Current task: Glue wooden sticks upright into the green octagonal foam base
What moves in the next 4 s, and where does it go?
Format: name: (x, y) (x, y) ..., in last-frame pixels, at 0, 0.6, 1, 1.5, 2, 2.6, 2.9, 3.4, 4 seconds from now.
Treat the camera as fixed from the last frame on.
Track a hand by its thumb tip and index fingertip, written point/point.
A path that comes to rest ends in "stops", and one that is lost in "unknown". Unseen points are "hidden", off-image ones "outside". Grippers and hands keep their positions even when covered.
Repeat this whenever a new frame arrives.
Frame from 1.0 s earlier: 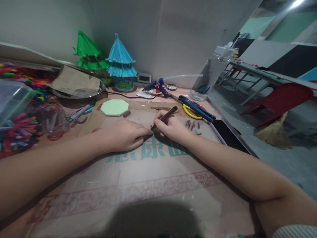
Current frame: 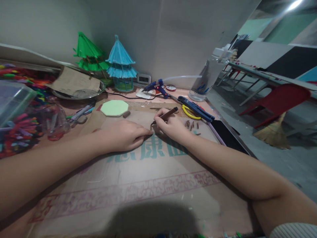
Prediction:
left hand: (143, 137)/(150, 136) (143, 137)/(150, 136) (141, 130)/(146, 128) (141, 131)/(150, 127) (141, 131)/(150, 127) (142, 131)/(151, 127) (142, 131)/(151, 127) (142, 131)/(151, 127) (142, 130)/(148, 128)

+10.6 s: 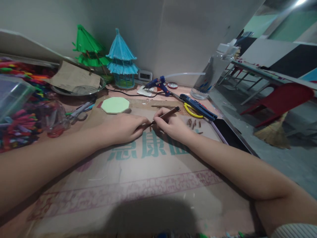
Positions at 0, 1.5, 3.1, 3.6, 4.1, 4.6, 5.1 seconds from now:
brown marker pen: (166, 115) (166, 116) (158, 126) (183, 115) (168, 128) (173, 125) (167, 140)
brown marker cap: (128, 110) (128, 110) (128, 110) (128, 110) (132, 110) (140, 115) (143, 116)
left hand: (143, 128)/(145, 126) (143, 128)/(145, 126) (121, 101)/(121, 100) (94, 99)/(90, 102) (132, 112)/(136, 112) (140, 116)/(141, 117) (148, 113)/(142, 116)
right hand: (154, 118)/(156, 121) (154, 120)/(156, 122) (152, 132)/(153, 132) (182, 116)/(180, 115) (155, 127)/(147, 121) (161, 122)/(158, 118) (154, 137)/(153, 136)

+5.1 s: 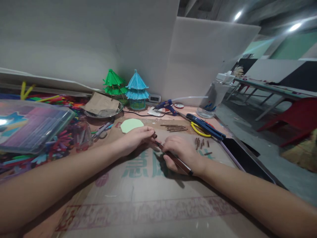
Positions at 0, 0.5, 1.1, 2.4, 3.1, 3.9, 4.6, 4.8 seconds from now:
brown marker pen: (176, 159) (175, 153) (179, 148) (171, 140) (207, 137) (225, 141) (222, 128) (221, 139)
brown marker cap: (155, 136) (157, 138) (160, 146) (165, 153) hidden hidden hidden hidden
clear plastic marker case: (22, 126) (22, 126) (22, 126) outside hidden (203, 138) (192, 139) (204, 146)
left hand: (158, 133)/(153, 136) (160, 134)/(159, 139) (162, 151)/(163, 152) (60, 98)/(61, 101) (150, 68)/(126, 102) (149, 126)/(142, 118) unknown
right hand: (164, 156)/(163, 155) (164, 149)/(163, 148) (165, 148)/(164, 148) (164, 143)/(166, 147) (179, 147)/(174, 122) (214, 137)/(209, 129) (222, 132)/(220, 133) (228, 142)/(221, 140)

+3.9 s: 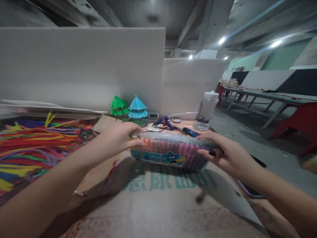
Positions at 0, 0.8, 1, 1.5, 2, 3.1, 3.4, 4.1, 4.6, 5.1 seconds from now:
brown marker pen: (210, 152) (205, 141) (205, 150) (204, 143) (204, 142) (173, 152) (164, 156) (155, 154) (135, 140) (134, 141)
brown marker cap: hidden hidden hidden hidden hidden (158, 164) (146, 149) (156, 137) hidden hidden
clear plastic marker case: (171, 149) (168, 151) (167, 155) (168, 153) (169, 150) (159, 167) (151, 167) (145, 168) (143, 171) (146, 168)
right hand: (200, 149)/(197, 142) (205, 144)/(205, 145) (210, 152)/(206, 151) (208, 146)/(207, 145) (210, 148)/(208, 148) (164, 157)/(165, 157) (165, 164)/(155, 150) (151, 151)/(152, 135) (134, 139)/(132, 129) (134, 140)/(132, 130)

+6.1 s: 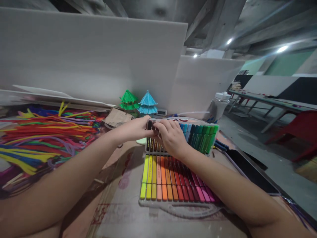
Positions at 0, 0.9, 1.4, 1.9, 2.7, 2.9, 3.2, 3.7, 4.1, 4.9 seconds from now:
clear plastic marker case: (179, 159) (179, 176) (181, 173) (186, 165) (176, 148) (177, 147) (176, 148) (177, 149) stops
left hand: (156, 133)/(148, 128) (157, 171)/(164, 156) (161, 167)/(164, 152) (167, 157)/(166, 153) (154, 140)/(162, 121) (155, 145)/(161, 128) (157, 142)/(161, 131) (162, 141)/(161, 129) (163, 140)/(155, 135) (160, 141)/(156, 137)
right hand: (152, 133)/(153, 127) (186, 166)/(181, 159) unknown

